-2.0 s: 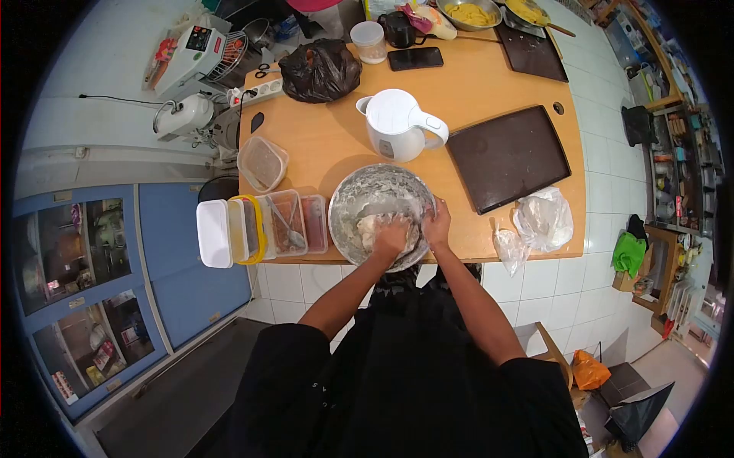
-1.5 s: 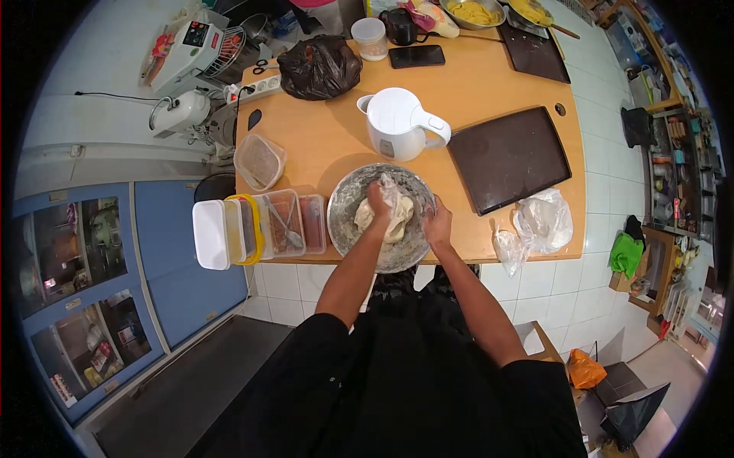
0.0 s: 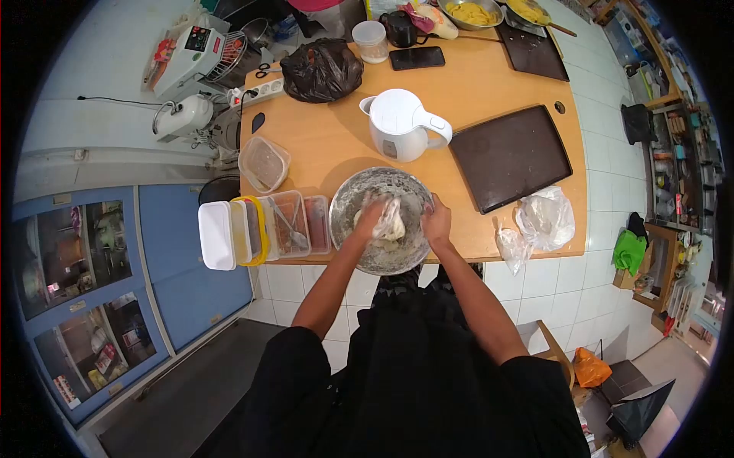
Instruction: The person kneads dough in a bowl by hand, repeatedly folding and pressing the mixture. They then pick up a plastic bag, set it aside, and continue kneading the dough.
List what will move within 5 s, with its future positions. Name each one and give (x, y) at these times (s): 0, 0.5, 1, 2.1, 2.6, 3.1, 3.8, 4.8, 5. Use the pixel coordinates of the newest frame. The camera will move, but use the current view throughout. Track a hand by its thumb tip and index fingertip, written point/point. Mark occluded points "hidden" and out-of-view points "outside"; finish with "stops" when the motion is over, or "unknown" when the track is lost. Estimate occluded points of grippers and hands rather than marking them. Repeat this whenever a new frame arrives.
steel mixing bowl: (382, 221) (379, 225) (378, 224) (389, 217) stops
lump of dough: (382, 223) (377, 233) (374, 229) (375, 232) (395, 226) (396, 222) (390, 229) (392, 235) (386, 229)
left hand: (391, 211)/(393, 206) (378, 223)/(373, 210) (390, 233)/(395, 225) (371, 234)/(370, 217) (403, 214)/(404, 205) (413, 208)/(411, 199) (415, 227)/(417, 219) (398, 239)/(398, 230) (418, 229)/(418, 218)
right hand: (428, 206)/(428, 195) (422, 209)/(422, 197) (424, 209)/(424, 197) (434, 196)/(435, 186) (434, 189)/(435, 182) (435, 190)/(437, 183) stops

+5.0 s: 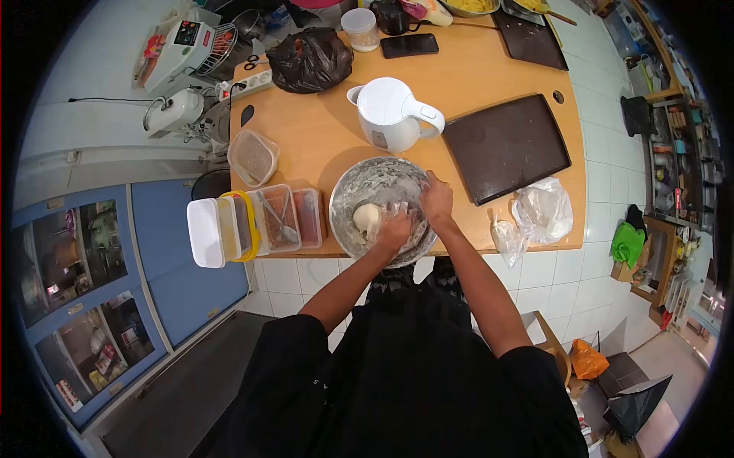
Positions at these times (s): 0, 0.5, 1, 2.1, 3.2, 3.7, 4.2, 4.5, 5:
lump of dough: (377, 222) (385, 210) (378, 224) (386, 214) (385, 206) (374, 226) (377, 217) (384, 207) (377, 224)
left hand: (410, 222)/(411, 210) (397, 183)/(399, 184) (369, 234)/(376, 220) (393, 184)/(391, 171) (401, 182)/(403, 182) (371, 225)/(373, 211) (404, 221)/(407, 212) (401, 181)/(395, 182) (388, 252)/(387, 239)

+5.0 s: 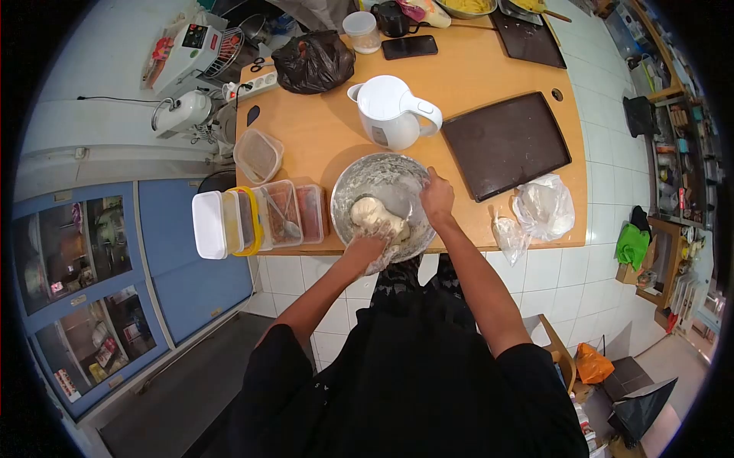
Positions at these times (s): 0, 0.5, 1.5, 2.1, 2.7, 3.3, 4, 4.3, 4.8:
lump of dough: (377, 219) (384, 218) (388, 218) (392, 202) (382, 227) (385, 213) (384, 221) (386, 225) (381, 214)
left hand: (388, 247)/(388, 234) (389, 205)/(388, 198) (394, 206)/(391, 193) (397, 174)/(396, 177) (385, 231)/(386, 216) (410, 190)/(407, 189) (384, 215)/(392, 206) (391, 219)/(390, 212) (408, 200)/(408, 198)

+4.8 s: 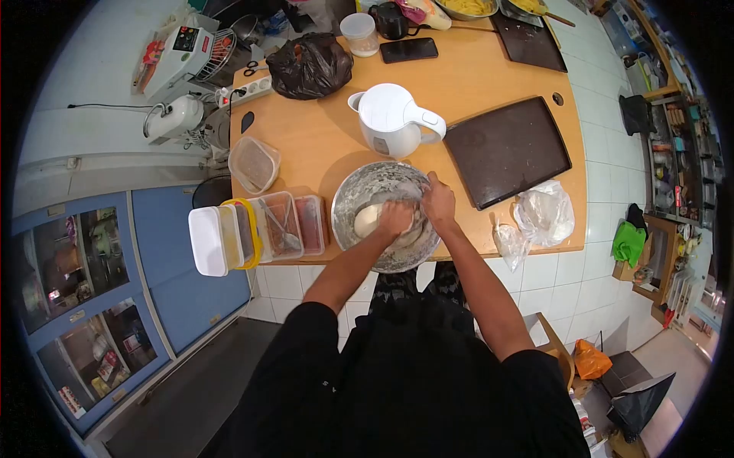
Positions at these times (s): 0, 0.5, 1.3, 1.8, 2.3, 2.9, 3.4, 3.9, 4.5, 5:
steel mixing bowl: (385, 216) (389, 211) (390, 221) (396, 220) stops
lump of dough: (382, 224) (407, 221) (404, 223) (403, 238) (408, 224) (412, 235) (410, 224) (408, 228) (408, 230) (408, 215)
left hand: (409, 209)/(409, 208) (421, 213)/(421, 194) (415, 207)/(409, 194) (390, 218)/(398, 218) (401, 198)/(396, 190) (415, 217)/(419, 209) (408, 195)/(400, 188) (411, 197)/(409, 188) (414, 229)/(407, 208) (401, 187)/(402, 183)
right hand: (424, 185)/(428, 179) (438, 194)/(439, 185) (432, 192)/(430, 183) (431, 187)/(431, 177) (442, 202)/(442, 193) (446, 197)/(447, 195) (443, 199)/(445, 199) stops

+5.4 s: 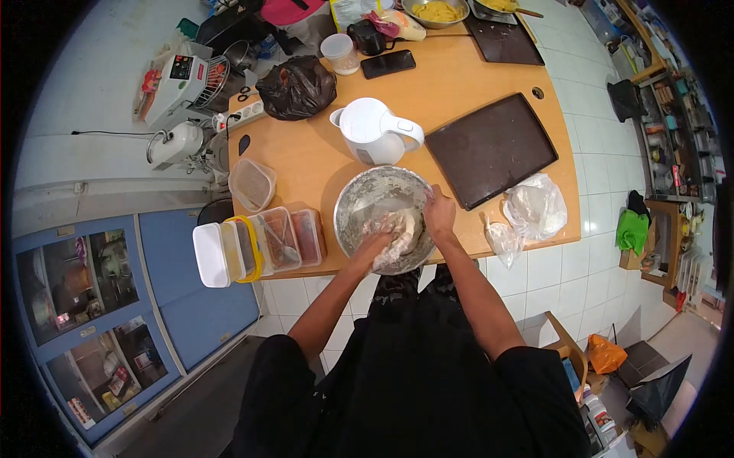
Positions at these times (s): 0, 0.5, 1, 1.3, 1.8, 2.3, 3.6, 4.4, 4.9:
lump of dough: (391, 234) (394, 234) (399, 230) (391, 239) (392, 229) (397, 232) (395, 215) (383, 238) (388, 234)
left hand: (397, 238)/(397, 226) (413, 225)/(410, 208) (392, 209)/(402, 204) (381, 229)/(374, 219) (409, 221)/(411, 217) (407, 218)/(409, 207) (397, 188)/(399, 192) (390, 253)/(395, 236) (413, 223)/(412, 214)

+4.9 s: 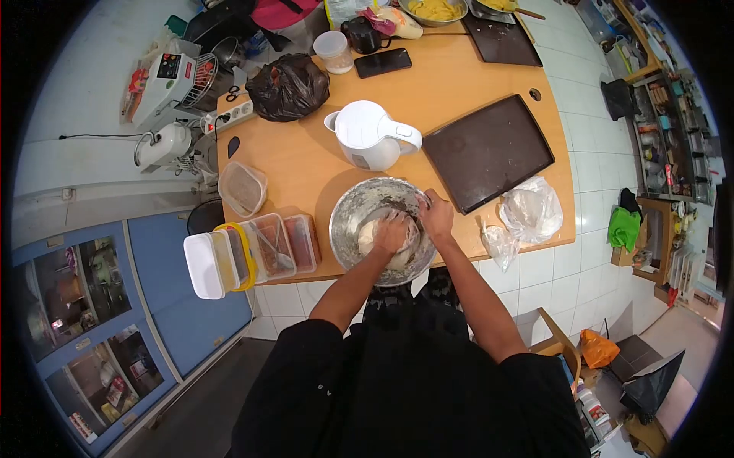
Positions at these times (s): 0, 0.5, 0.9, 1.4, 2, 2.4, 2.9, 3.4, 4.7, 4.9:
left hand: (409, 227)/(408, 219) (395, 212)/(399, 210) (391, 245)/(389, 239) (408, 235)/(408, 228) (392, 238)/(396, 221) (382, 230)/(377, 228) (404, 248)/(407, 237) (377, 199)/(386, 203) (386, 255)/(390, 247) (404, 238)/(403, 234)
right hand: (422, 197)/(427, 199) (427, 201)/(431, 202) (420, 203)/(425, 204) (424, 201)/(428, 203) (424, 197)/(430, 199) (416, 199)/(421, 198) (415, 198)/(420, 198) (415, 197)/(420, 195) (422, 195)/(426, 194) (415, 188)/(419, 184)

